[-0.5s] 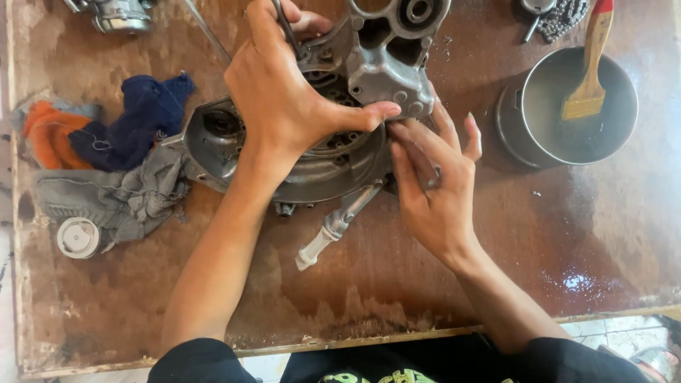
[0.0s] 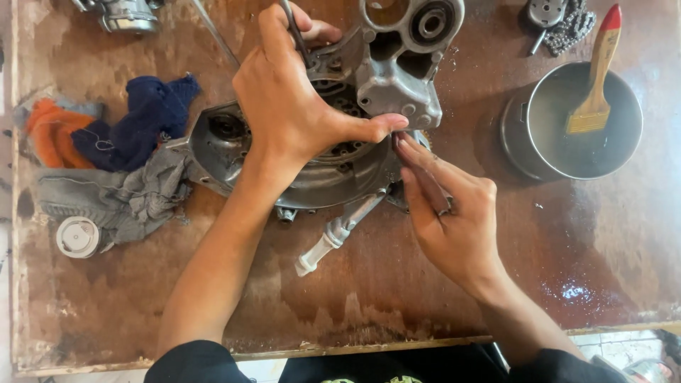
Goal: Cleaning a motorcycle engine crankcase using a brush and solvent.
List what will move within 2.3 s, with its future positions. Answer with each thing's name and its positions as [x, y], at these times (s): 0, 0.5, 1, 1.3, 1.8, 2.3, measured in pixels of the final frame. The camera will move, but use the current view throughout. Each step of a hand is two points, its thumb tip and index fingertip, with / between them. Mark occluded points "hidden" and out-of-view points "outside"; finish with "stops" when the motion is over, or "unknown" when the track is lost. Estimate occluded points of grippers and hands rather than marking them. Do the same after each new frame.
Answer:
brown abrasive stick: [428, 183] [419, 158] [435, 185] [430, 188] [437, 186] [421, 173]
left hand: [398, 119]/[301, 37] [395, 112]/[306, 26] [394, 124]/[300, 37] [396, 119]/[300, 32] [389, 117]/[293, 25] [394, 116]/[300, 28]
right hand: [406, 165]/[402, 136] [403, 155]/[397, 134] [410, 171]/[404, 143] [409, 173]/[402, 146] [427, 172]/[427, 152] [399, 161]/[404, 135]

